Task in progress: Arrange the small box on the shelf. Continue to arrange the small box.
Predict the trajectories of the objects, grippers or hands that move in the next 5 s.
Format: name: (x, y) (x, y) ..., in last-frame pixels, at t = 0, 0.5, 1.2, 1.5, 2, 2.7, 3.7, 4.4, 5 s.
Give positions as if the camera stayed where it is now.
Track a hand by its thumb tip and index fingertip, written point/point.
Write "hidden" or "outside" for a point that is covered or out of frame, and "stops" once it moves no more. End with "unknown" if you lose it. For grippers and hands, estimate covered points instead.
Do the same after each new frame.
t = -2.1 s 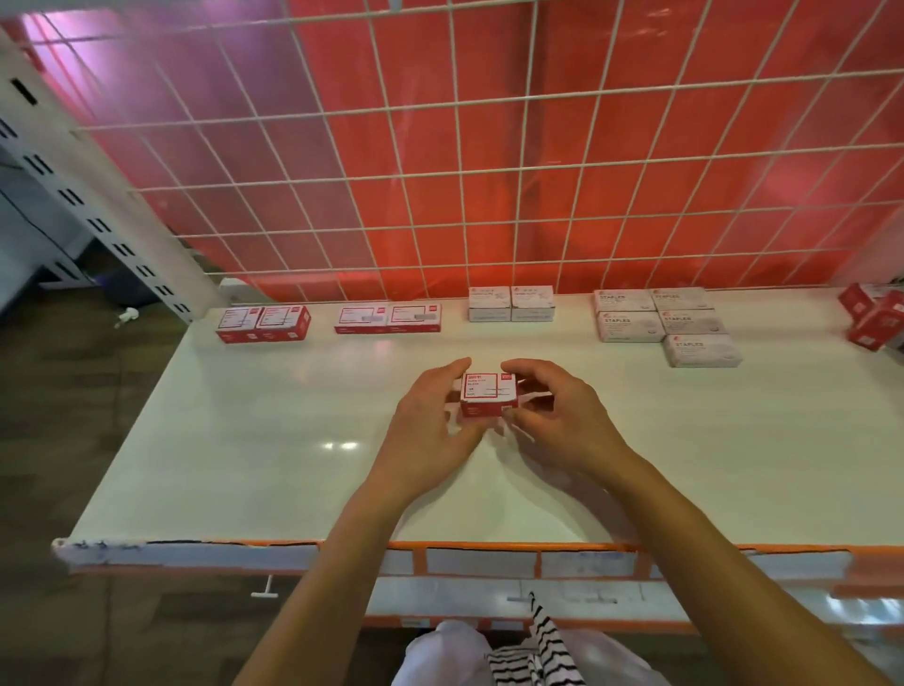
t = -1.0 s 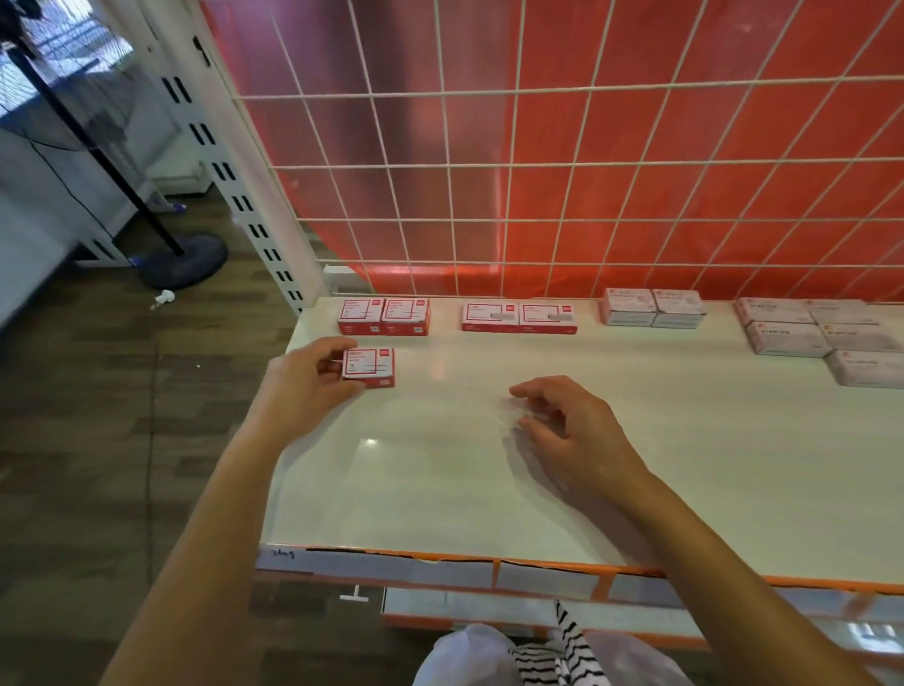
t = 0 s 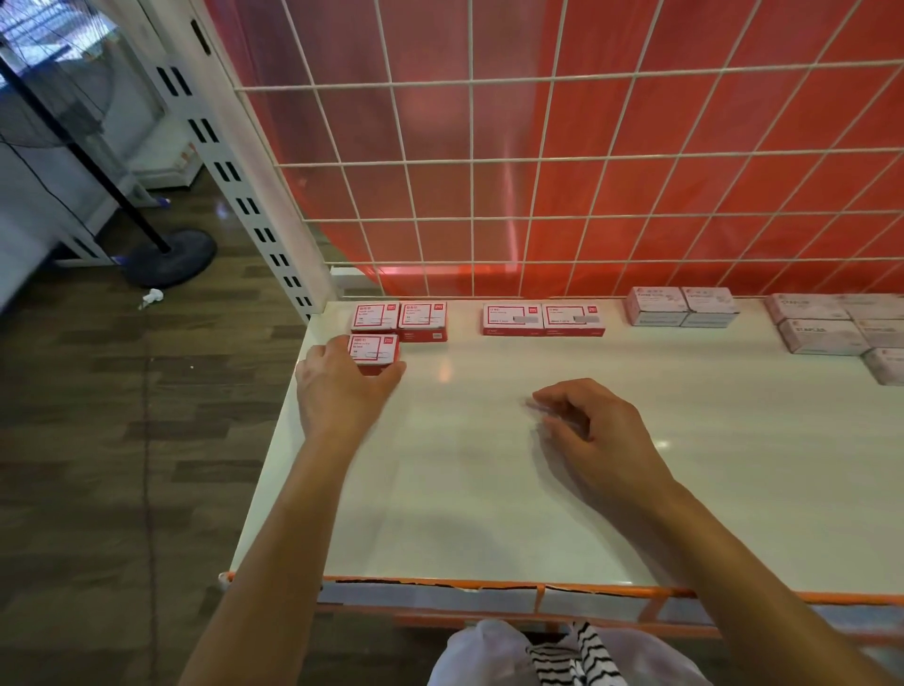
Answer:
left hand: (396, 351)/(359, 340) (397, 347)/(357, 338) (410, 365)/(343, 337) (434, 388)/(356, 351) (416, 364)/(331, 365) (397, 352)/(330, 359) (770, 428)/(731, 360) outside outside
right hand: (547, 415)/(532, 392) (540, 419)/(528, 399) (552, 430)/(547, 410) (583, 436)/(578, 411) (626, 467)/(614, 440) (601, 468)/(590, 437) (785, 450)/(778, 403) outside outside

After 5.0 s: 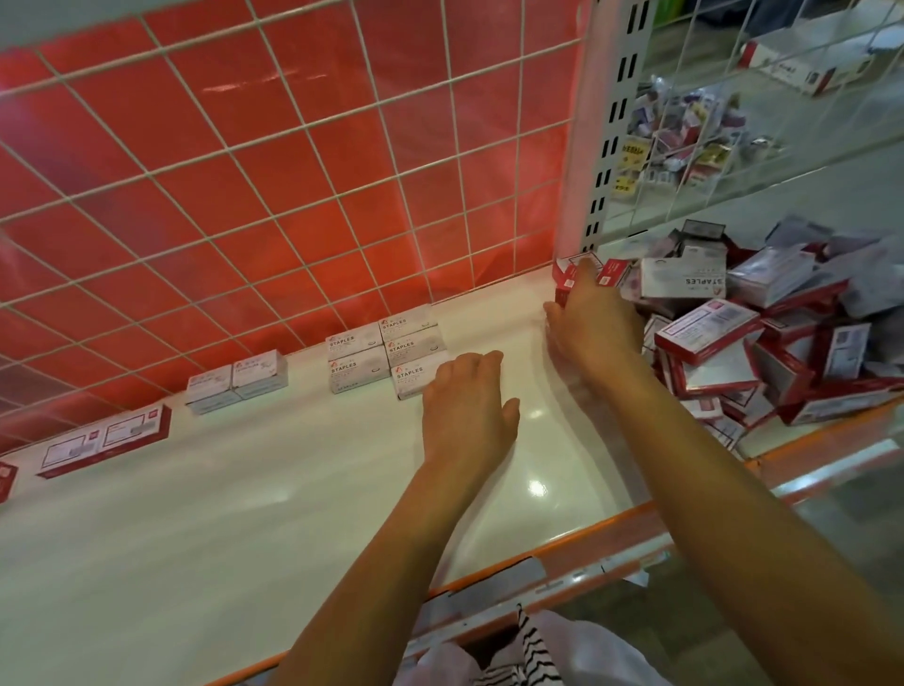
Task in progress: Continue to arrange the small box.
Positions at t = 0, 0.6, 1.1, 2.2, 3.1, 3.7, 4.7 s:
small red and white box: (579, 269) (508, 365) (467, 387) (207, 502) outside outside outside
left hand: (515, 389)/(497, 344) (498, 374)/(500, 334) (442, 396)/(441, 370) (175, 543)/(163, 487) outside outside outside
right hand: (559, 299)/(586, 264) (497, 382)/(501, 334) (481, 408)/(480, 347) (240, 521)/(240, 456) outside/(5, 558) outside outside

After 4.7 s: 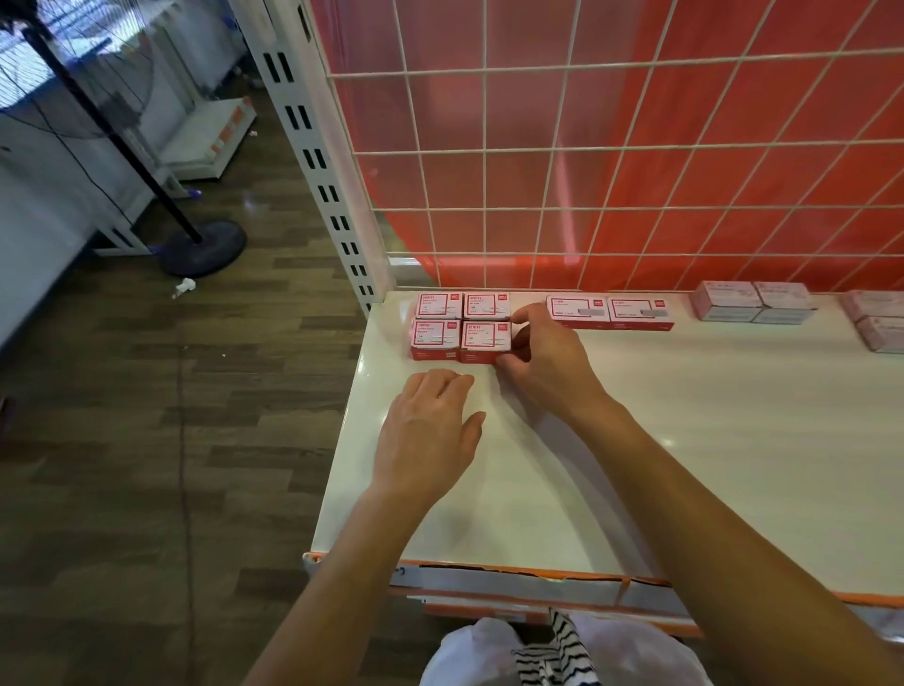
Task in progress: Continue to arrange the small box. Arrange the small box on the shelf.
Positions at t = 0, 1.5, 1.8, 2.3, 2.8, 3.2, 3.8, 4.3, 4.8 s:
left hand: (482, 407)/(468, 370) (850, 406)/(852, 360) outside outside outside outside outside outside outside
right hand: (492, 352)/(506, 324) (867, 425)/(863, 384) outside outside outside outside outside outside outside

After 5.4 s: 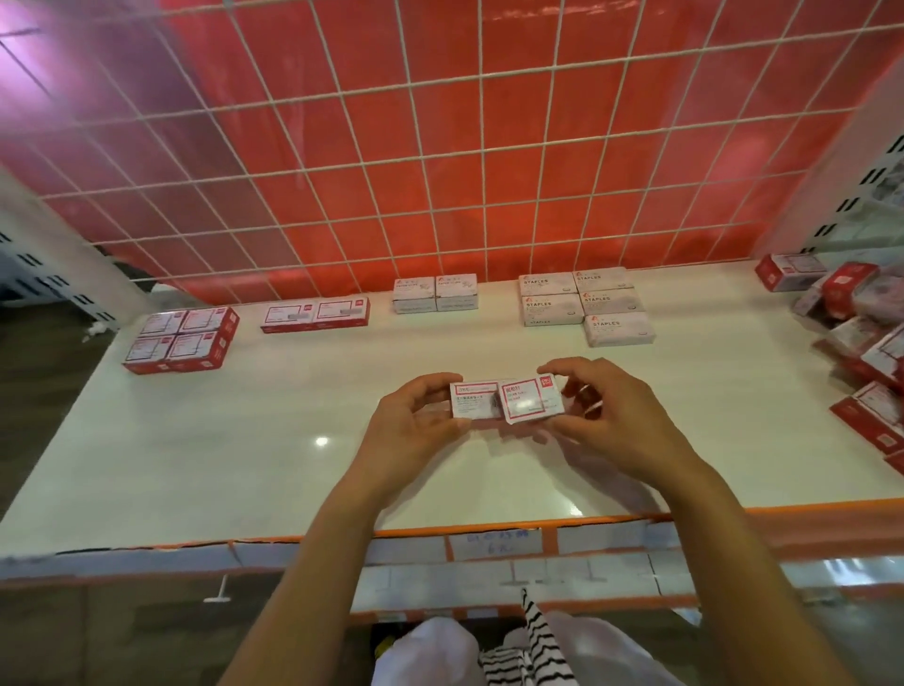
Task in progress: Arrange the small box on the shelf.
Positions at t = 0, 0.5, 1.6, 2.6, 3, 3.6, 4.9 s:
small red and white box: (531, 397) (440, 395) (227, 392) (184, 375) stops
long red and white staple box: (477, 400) (358, 409) (159, 422) (139, 413) (142, 410) (169, 389) (189, 370)
left hand: (466, 424)/(463, 380) (338, 435)/(336, 389) (141, 446)/(134, 401) (113, 439)/(121, 396) (119, 435)/(127, 393) (145, 417)/(155, 374) (190, 390)/(191, 350)
right hand: (538, 412)/(535, 364) (447, 420)/(449, 373) (219, 410)/(233, 378) (174, 390)/(197, 353) (176, 387)/(204, 357) (178, 419)/(180, 365) (175, 404)/(197, 371)

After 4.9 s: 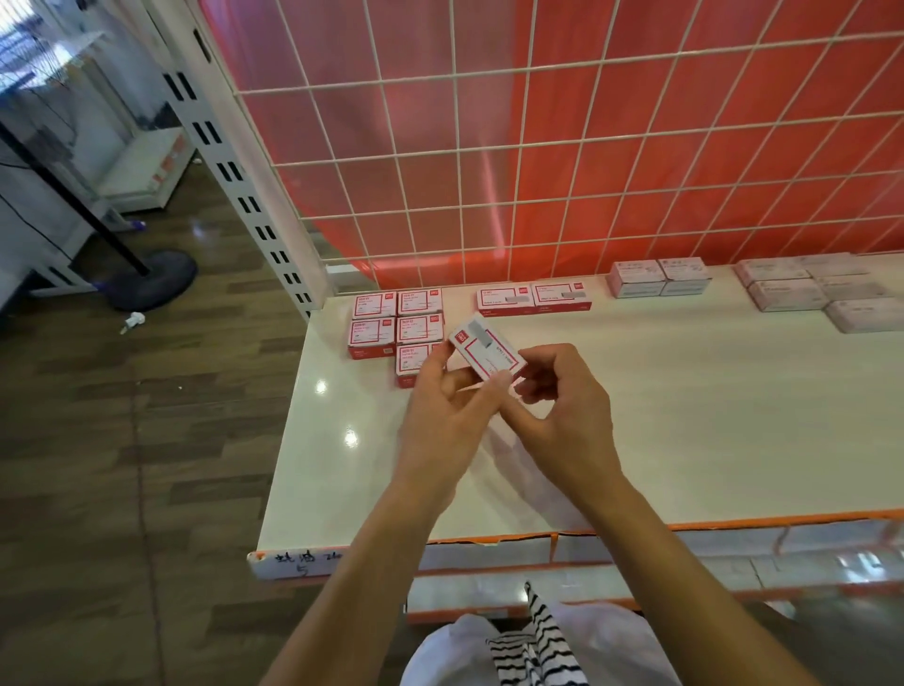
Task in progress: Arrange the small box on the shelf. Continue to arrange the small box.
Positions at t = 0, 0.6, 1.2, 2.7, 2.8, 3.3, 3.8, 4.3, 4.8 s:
long red and white staple box: (487, 351) (507, 384) (556, 363) (564, 323) (563, 323) (557, 323) (556, 323) (573, 319) (562, 321)
left hand: (507, 372)/(469, 331) (521, 411)/(510, 349) (548, 379)/(531, 317) (547, 358)/(528, 321) (549, 355)/(529, 316) (522, 325)/(520, 278) (524, 317)/(517, 278) (556, 318)/(549, 272) (747, 335)/(748, 292)
right hand: (485, 387)/(514, 352) (525, 403)/(529, 333) (571, 374)/(576, 337) (570, 329)/(571, 306) (569, 329)/(570, 308) (555, 336)/(553, 269) (550, 337)/(538, 280) (567, 328)/(566, 275) (746, 350)/(744, 310)

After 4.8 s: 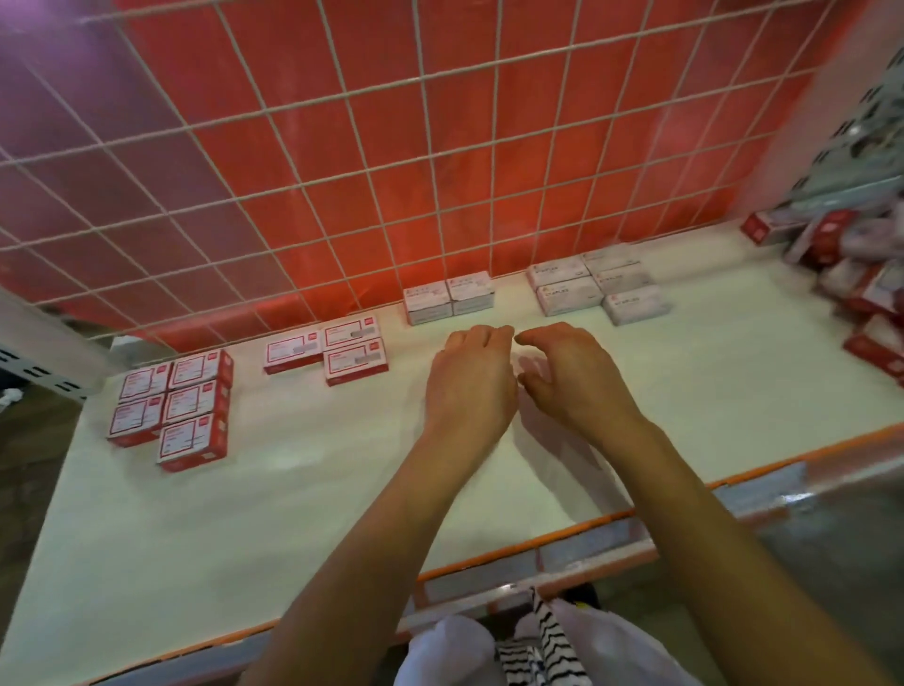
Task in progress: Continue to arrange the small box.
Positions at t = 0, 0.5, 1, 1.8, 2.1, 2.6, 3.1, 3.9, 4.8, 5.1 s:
long red and white staple box: hidden outside outside outside outside (755, 318) (552, 372) (382, 413) (340, 404) (343, 403)
small red and white box: hidden (896, 285) (896, 285) (895, 282) (827, 291) (663, 333) (500, 389) (339, 448) (318, 458) (317, 457)
left hand: (506, 354)/(508, 309) (705, 335)/(709, 296) (887, 336)/(860, 289) (900, 311)/(873, 275) (848, 311)/(816, 266) (680, 354)/(657, 307) (516, 402)/(505, 365) (346, 472)/(332, 415) (325, 479)/(308, 430) (328, 481)/(308, 433)
right hand: (515, 366)/(514, 324) (714, 355)/(703, 322) (896, 336)/outside outside (884, 323)/outside (714, 340)/(729, 295) (564, 388)/(559, 340) (422, 419)/(426, 374) (378, 400)/(365, 364) (374, 399)/(367, 363)

